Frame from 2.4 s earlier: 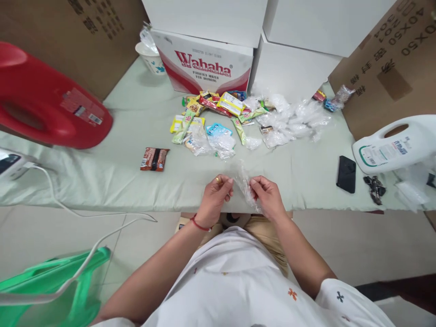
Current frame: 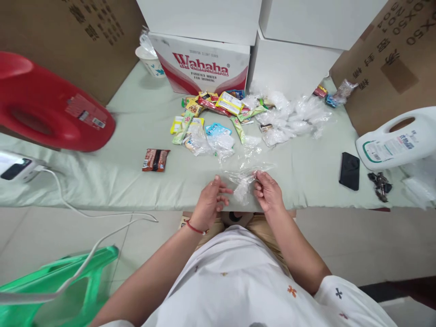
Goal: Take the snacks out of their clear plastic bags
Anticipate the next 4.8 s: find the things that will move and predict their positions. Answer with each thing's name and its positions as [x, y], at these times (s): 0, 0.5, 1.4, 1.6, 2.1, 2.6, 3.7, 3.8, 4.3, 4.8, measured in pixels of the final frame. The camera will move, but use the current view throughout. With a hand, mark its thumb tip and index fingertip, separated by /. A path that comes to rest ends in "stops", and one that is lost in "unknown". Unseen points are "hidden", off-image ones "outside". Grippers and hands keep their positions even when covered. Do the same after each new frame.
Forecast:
clear plastic wrap: [245, 179] [248, 175] [244, 184] [242, 185] [244, 187] [232, 190] [235, 195] [237, 194] [239, 189] [232, 188]
left hand: [224, 173]/[226, 185] [228, 179]/[224, 190] [207, 186]/[204, 189] [211, 176]/[211, 190] [219, 198]/[212, 188] [195, 184]/[196, 177] [219, 192]/[226, 178] [218, 193]/[224, 178] [221, 182]/[226, 170] [218, 185]/[219, 168]
right hand: [256, 172]/[259, 175] [271, 174]/[273, 177] [278, 178]/[278, 185] [275, 178]/[275, 183] [268, 196]/[271, 195] [273, 197]/[272, 196] [267, 227]/[260, 232] [274, 225]/[267, 231] [263, 197]/[267, 208] [273, 192]/[273, 193]

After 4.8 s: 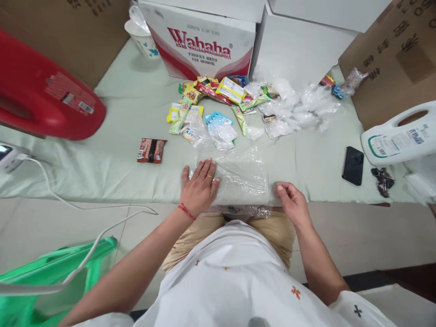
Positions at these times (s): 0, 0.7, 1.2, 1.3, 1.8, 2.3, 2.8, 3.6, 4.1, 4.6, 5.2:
light blue snack packet: [217, 120] [217, 120] [217, 120] [217, 120] [217, 120] [210, 119] [213, 116] [223, 167] [222, 168] [236, 169] [223, 176]
small crumpled plastic wad: [255, 134] [255, 134] [252, 129] [267, 119] hidden hidden hidden hidden hidden hidden hidden
left hand: [218, 178]/[219, 161] [210, 176]/[216, 163] stops
right hand: [276, 186]/[274, 187] [258, 148]/[260, 147] [255, 134]/[251, 122] [269, 125]/[267, 111] [216, 133]/[222, 118] [209, 118]/[223, 116] [216, 119]/[219, 110] [226, 176]/[223, 159] [230, 181]/[228, 163] [248, 180]/[240, 162] [229, 191]/[225, 171]

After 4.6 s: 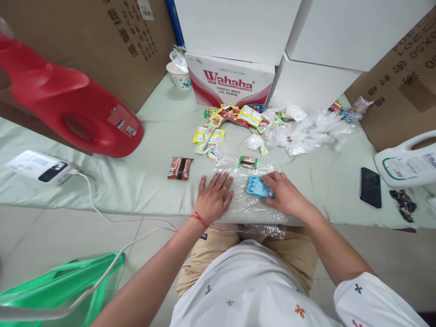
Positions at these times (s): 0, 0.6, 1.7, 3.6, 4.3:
light blue snack packet: [259, 187] [246, 193] stops
light blue snack packet: hidden hidden [259, 164] [253, 197] [253, 197]
left hand: [231, 192]/[234, 178] [231, 192]/[235, 178] [230, 191]/[234, 178] [228, 191]/[231, 178] [207, 190]/[214, 183]
right hand: [269, 198]/[260, 180] [249, 209]/[246, 188] [273, 167]/[266, 162] unknown

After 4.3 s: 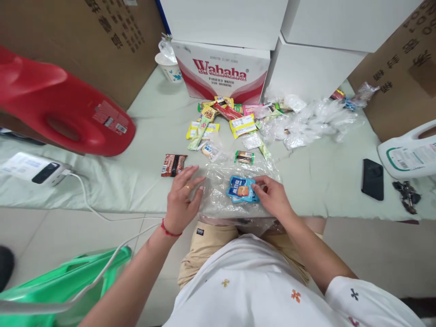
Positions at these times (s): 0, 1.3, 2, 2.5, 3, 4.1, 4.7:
clear plastic wrap: [240, 193] [242, 188] [245, 185] [239, 187] [240, 188] [250, 196] [248, 192]
left hand: [200, 188]/[207, 180] [210, 198]/[213, 197] [239, 196]/[247, 190] [236, 194]/[243, 192] [210, 176]/[206, 176] [240, 188]/[246, 186] [250, 191]/[241, 190]
right hand: [253, 184]/[254, 183] [287, 193]/[284, 194] [250, 160]/[251, 149] [247, 190]/[233, 187] [249, 210]/[233, 200] [265, 216]/[258, 219] [248, 185]/[245, 181]

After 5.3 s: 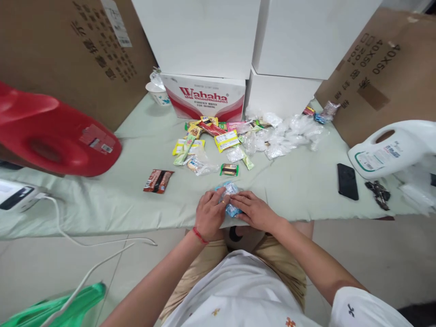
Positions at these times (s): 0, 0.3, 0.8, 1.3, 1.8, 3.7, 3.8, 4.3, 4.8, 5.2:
clear plastic wrap: [231, 200] [233, 200] [253, 195] [318, 207] hidden [319, 116] stops
light blue snack packet: [232, 209] [238, 200] [260, 203] [327, 217] hidden hidden hidden hidden hidden hidden
dark blue snack packet with orange picture: [228, 196] [232, 200] [251, 192] [311, 203] hidden [319, 116] stops
clear plastic wrap: hidden hidden hidden hidden hidden [343, 137] [318, 152] [278, 200] [266, 206] [261, 203]
left hand: [224, 201]/[230, 196] [228, 202]/[232, 194] [256, 194]/[251, 193] [262, 210]/[255, 214] [249, 215]/[244, 221] [229, 201]/[232, 200] [233, 193]/[232, 195] [266, 198]/[260, 195] [260, 193]/[249, 198] [246, 191]/[241, 197]
right hand: [236, 216]/[227, 201] [241, 204]/[232, 195] [256, 198]/[252, 197] [321, 199]/[325, 206] [329, 138]/[328, 142] [342, 145]/[342, 146] [332, 158]/[333, 160] [295, 204]/[293, 205] [283, 207]/[286, 184] [276, 192]/[275, 195]

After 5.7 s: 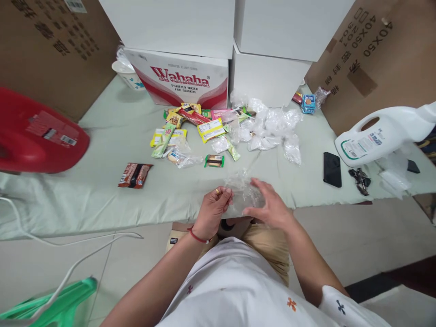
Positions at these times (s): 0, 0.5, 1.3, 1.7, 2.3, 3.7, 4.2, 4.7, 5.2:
clear plastic wrap: [242, 192] [240, 194] [223, 190] [227, 195] [243, 198] [236, 204] stops
white paper cup: [128, 74] [128, 74] [128, 74] [128, 74] [128, 74] [128, 74] [135, 98] [216, 166] [229, 178]
left hand: [235, 187]/[229, 199] [193, 191]/[191, 199] [195, 184]/[194, 196] unknown
right hand: [249, 201]/[251, 185] [278, 178]/[278, 181] [251, 182]/[246, 183] [262, 212]/[254, 214] [262, 225]/[253, 226] [220, 191]/[209, 185] [235, 163]/[227, 159] [216, 159]/[199, 144] [229, 186]/[225, 173]

